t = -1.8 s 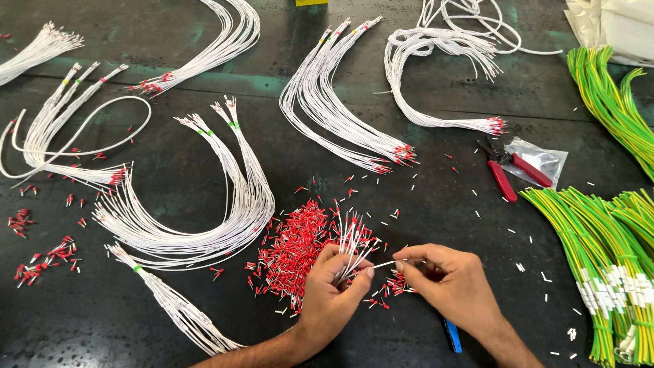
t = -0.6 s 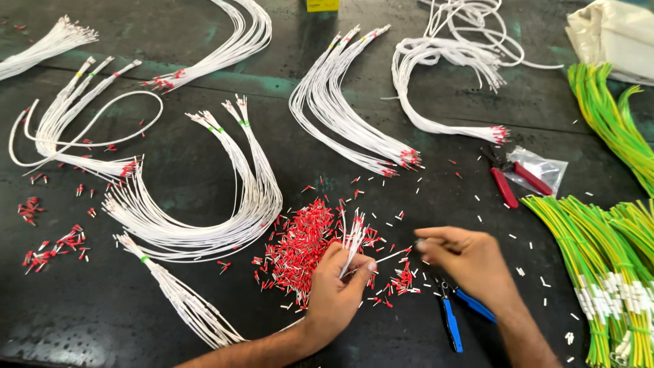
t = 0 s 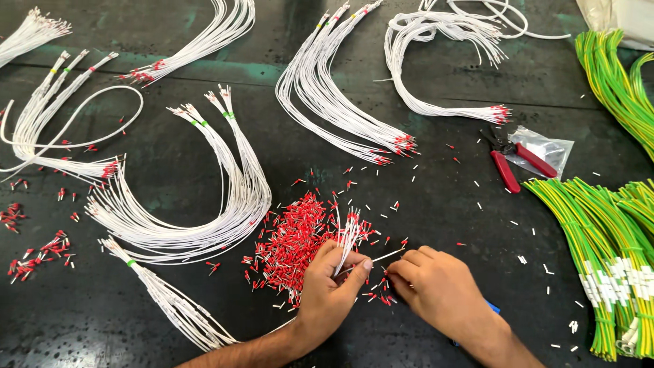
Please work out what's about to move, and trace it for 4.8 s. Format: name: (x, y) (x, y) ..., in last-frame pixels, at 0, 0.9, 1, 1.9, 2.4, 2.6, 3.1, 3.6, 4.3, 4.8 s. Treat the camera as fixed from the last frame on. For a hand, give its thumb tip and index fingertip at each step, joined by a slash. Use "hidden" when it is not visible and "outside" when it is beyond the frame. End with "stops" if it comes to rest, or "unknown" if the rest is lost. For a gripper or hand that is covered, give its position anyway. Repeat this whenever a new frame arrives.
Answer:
bundle of white wires: (347, 242) (344, 238) (344, 238) (342, 236) (347, 237) (346, 238) (347, 236) (341, 233) (346, 238) (338, 233)
small red wire ferrule: hidden (396, 239) (395, 239) (379, 228) hidden hidden hidden hidden hidden hidden
left hand: (367, 266)/(365, 266) (365, 261)/(364, 263) (364, 260)/(364, 263) (362, 259)/(355, 255) (360, 260)/(371, 263) (364, 263)/(372, 254) (366, 263)/(364, 269) (360, 256)/(360, 261) (367, 265)/(366, 263) (362, 259)/(361, 258)
right hand: (391, 281)/(391, 272) (411, 238)/(404, 233) (411, 238)/(404, 233) (402, 249)/(393, 233) (390, 250)/(399, 248) (396, 250)/(402, 244) (400, 252)/(392, 243) (394, 267)/(393, 260) (415, 254)/(411, 244) (405, 250)/(399, 232)

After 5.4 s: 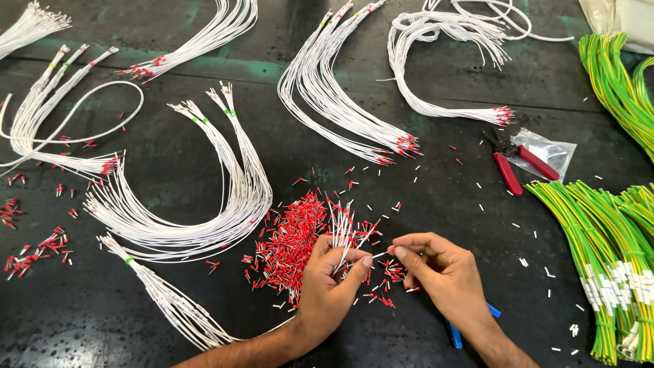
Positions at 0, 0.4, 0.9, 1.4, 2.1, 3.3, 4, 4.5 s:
bundle of white wires: (343, 235) (343, 236) (343, 235) (349, 234) (358, 240) (353, 240) stops
left hand: (368, 263)/(367, 261) (367, 263)/(367, 263) (357, 256)/(354, 249) (353, 259)/(356, 268) (372, 276)/(371, 274) (371, 269)/(367, 272) stops
right hand: (401, 254)/(396, 245) (394, 260)/(390, 253) (387, 281)/(393, 260) (392, 269)/(391, 257) (394, 276)/(393, 267) (400, 251)/(390, 244) (401, 255)/(391, 247) (391, 264)/(386, 241)

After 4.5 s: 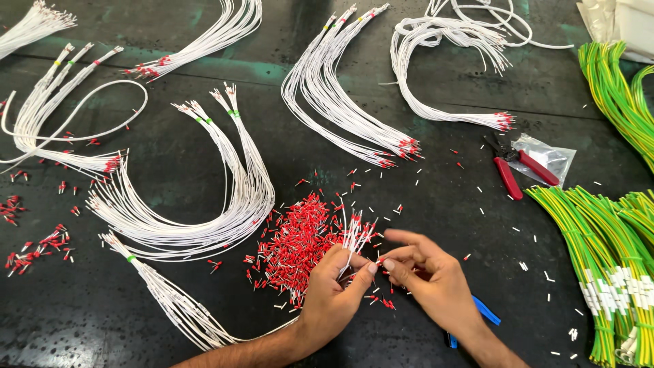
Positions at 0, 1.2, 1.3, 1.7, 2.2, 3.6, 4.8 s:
right hand: (392, 266)/(388, 243) (397, 266)/(398, 258) (390, 273)/(391, 265) (385, 280)/(384, 270) (413, 255)/(412, 242) (447, 237)/(448, 232) (402, 260)/(405, 249)

